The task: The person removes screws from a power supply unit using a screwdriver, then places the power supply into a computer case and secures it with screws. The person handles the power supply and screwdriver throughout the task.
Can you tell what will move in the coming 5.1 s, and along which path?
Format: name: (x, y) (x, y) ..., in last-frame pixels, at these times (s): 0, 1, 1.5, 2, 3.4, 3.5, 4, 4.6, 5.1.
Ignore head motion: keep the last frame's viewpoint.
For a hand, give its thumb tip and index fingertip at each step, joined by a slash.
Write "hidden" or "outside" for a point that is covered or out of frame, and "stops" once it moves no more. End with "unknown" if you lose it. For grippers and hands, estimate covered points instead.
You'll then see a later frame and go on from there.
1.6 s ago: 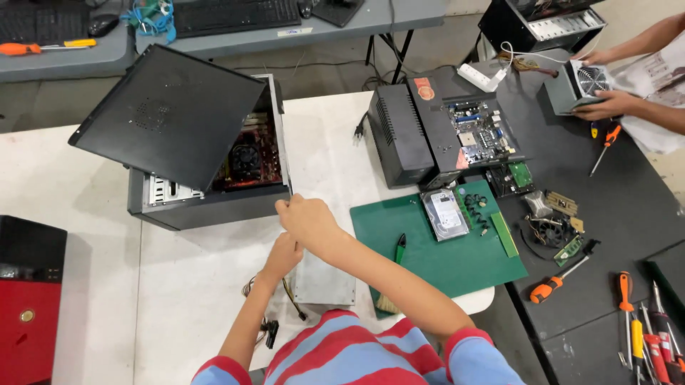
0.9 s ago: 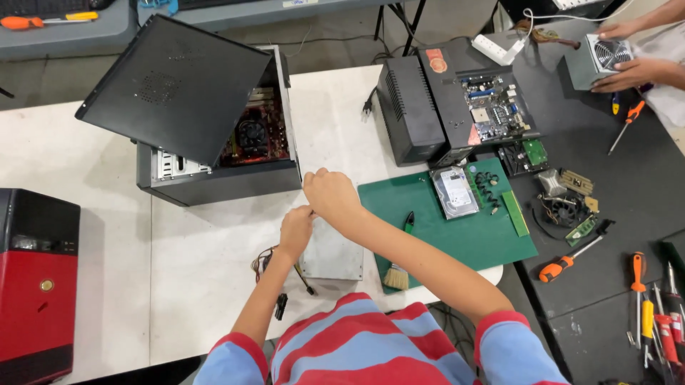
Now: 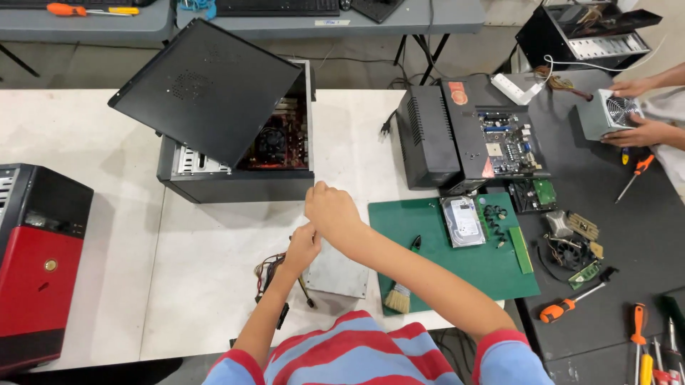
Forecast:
grey power supply with cables: (338, 272) (340, 265) (341, 259) (341, 259) (341, 259) (341, 259) (341, 259) (341, 259) (340, 254)
orange and black screwdriver: hidden hidden (323, 215) (326, 220) (320, 219) (318, 207) (350, 216) (385, 225) (462, 285)
left hand: (318, 229)/(315, 240) (331, 229)/(325, 227) (42, 293)/(67, 257) outside unknown
right hand: (321, 207)/(322, 205) (318, 205)/(323, 198) (316, 198)/(319, 182) (325, 204)/(318, 195) (300, 203)/(313, 183) (311, 214)/(295, 175) (303, 210)/(305, 193) (406, 249)/(414, 244) (459, 316)/(448, 307)

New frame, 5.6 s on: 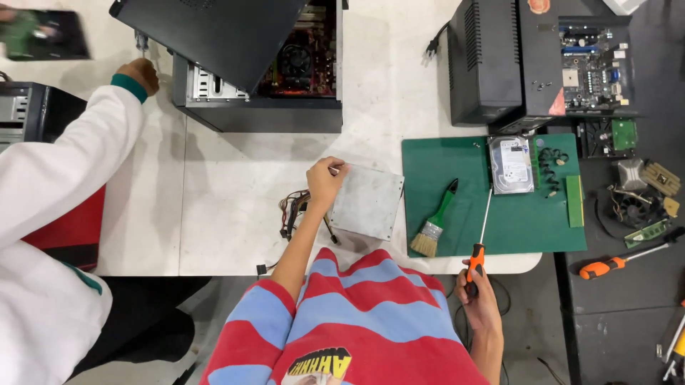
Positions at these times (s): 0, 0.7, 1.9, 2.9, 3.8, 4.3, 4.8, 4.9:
orange and black screwdriver: (479, 246) (471, 231) (463, 218) stops
black case side panel: (214, 30) (214, 30) (214, 30) outside outside (498, 6) (488, 2) (484, 11)
left hand: (349, 164)/(345, 165) (343, 168)/(342, 163) (320, 207)/(327, 209) (354, 212)/(340, 197) (339, 213)/(327, 201) (337, 215)/(326, 199) (338, 210)/(329, 198) (339, 209)/(329, 198)
right hand: (472, 268)/(463, 262) (465, 252)/(479, 247) (349, 239)/(336, 169) (274, 27)/(283, 26) (473, 65)/(482, 56) (487, 75)/(497, 74) (481, 69)/(505, 89) (480, 78)/(503, 93)

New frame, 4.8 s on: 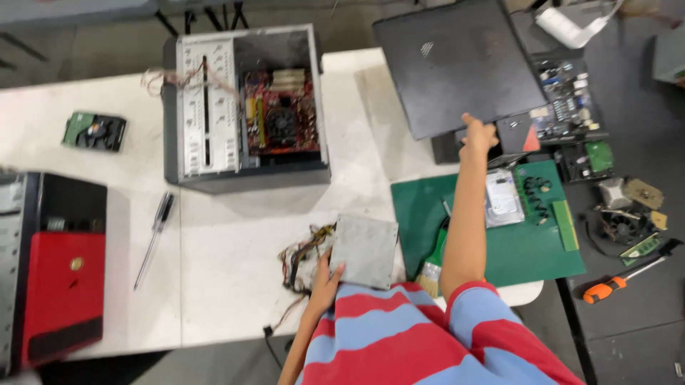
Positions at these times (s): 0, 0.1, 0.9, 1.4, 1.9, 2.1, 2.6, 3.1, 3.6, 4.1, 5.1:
grey power supply with cables: (364, 251) (365, 252) (357, 261) (359, 243) (354, 250) (390, 265) (466, 293) (429, 312) (444, 312) (388, 299) (302, 237)
black case side panel: (460, 64) (459, 71) (428, 116) stops
open black computer case: (248, 107) (248, 107) (248, 107) (248, 107) (248, 107) (248, 107) (252, 117) (265, 156) (279, 194) stops
left hand: (342, 261)/(332, 248) (344, 261)/(332, 248) (351, 242)/(332, 246) (357, 240)/(340, 225) (290, 215)/(277, 190) (251, 196)/(247, 181) (311, 174)/(306, 162) (313, 230)/(315, 225) (372, 302)/(344, 250) (335, 270)/(305, 212) (274, 194)/(273, 179)
right hand: (462, 112)/(488, 126) (462, 119)/(486, 129) (369, 299)/(358, 249) (365, 276)/(370, 217) (368, 278)/(364, 229) (389, 292)/(408, 259) (457, 326)/(512, 288) (430, 351)/(470, 295) (442, 355)/(480, 296) (389, 350)/(416, 275) (309, 267)/(296, 207)

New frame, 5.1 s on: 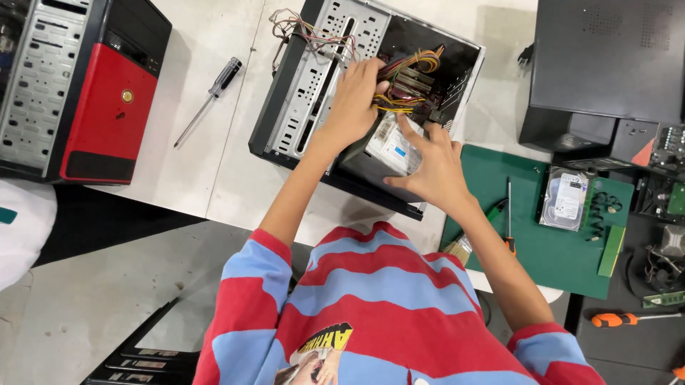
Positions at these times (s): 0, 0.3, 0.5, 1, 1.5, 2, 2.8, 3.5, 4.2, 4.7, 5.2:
grey power supply with cables: (387, 150) (384, 145) (380, 152) (378, 159) (378, 169) (381, 172) (380, 176) (386, 185) (400, 179) (405, 175) (405, 175)
small metal screw: hidden hidden hidden hidden hidden hidden hidden hidden hidden (534, 174) (478, 211)
left hand: (373, 94)/(384, 75) (378, 83)/(391, 65) (382, 97)/(394, 79) (370, 124)/(383, 101) (366, 146)/(379, 99) (353, 172)/(348, 150) (387, 149)/(351, 141) (380, 149)/(363, 154) (409, 170)/(375, 145) (440, 176)/(431, 151) (482, 212)/(485, 205)
right hand: (384, 183)/(399, 115) (380, 179)/(393, 109) (378, 182)/(388, 117) (377, 189)/(379, 141) (376, 197)/(374, 156) (406, 154)/(392, 133) (407, 200)/(402, 193) (419, 204)/(412, 197) (541, 191)/(548, 176) (537, 182)/(536, 176) (481, 215)/(488, 212)

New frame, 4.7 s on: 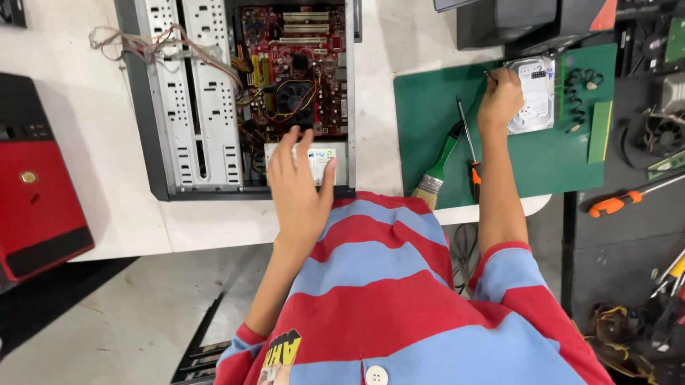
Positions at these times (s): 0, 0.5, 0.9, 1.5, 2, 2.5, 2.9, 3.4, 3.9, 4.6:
orange and black screwdriver: (473, 160) (473, 160) (473, 160) (439, 264) (422, 280) (418, 284) (403, 258) (386, 168) (361, 156) (385, 167)
small metal screw: (488, 74) (381, 186) (364, 183) (336, 178) (329, 189) (328, 208) (365, 220) (375, 76) (394, 76) (417, 76)
left hand: (330, 160)/(311, 133) (382, 190)/(385, 178) (364, 199)/(368, 198) (327, 173)/(336, 177) (321, 184)/(329, 190) (319, 206)/(329, 200) (366, 229)/(374, 207) (290, 151)/(257, 140) (286, 137)/(253, 137) (284, 135)/(256, 136)
right hand: (494, 81)/(491, 75) (390, 186)/(392, 184) (454, 167)/(480, 155) (452, 286)/(465, 269) (437, 297)/(449, 282) (433, 303)/(443, 287) (404, 270)/(404, 257) (358, 180)/(371, 177) (345, 165)/(351, 166) (358, 168)/(360, 178)

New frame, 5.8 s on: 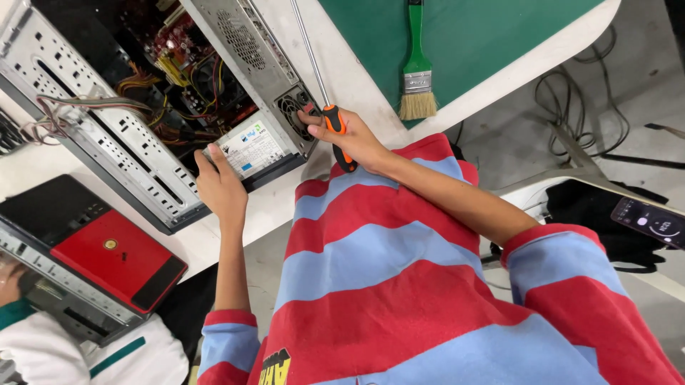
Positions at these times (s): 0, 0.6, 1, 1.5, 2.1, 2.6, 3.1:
orange and black screwdriver: (329, 107) (328, 111) (325, 114) (321, 118) (319, 118) (317, 122) (320, 114)
small metal screw: hidden hidden hidden (230, 19) (232, 46) (234, 49) (242, 27)
left hand: (213, 146)/(205, 150) (211, 150)/(214, 153) (202, 159)/(206, 155) (209, 155)/(207, 156) (203, 158)/(199, 154) (209, 155)/(202, 149) (214, 152)/(207, 152)
right hand: (307, 124)/(320, 130) (305, 134)/(320, 141) (303, 142)/(320, 141) (306, 142)/(325, 144) (305, 145)/(324, 142) (304, 146)/(320, 145) (302, 139)/(320, 141)

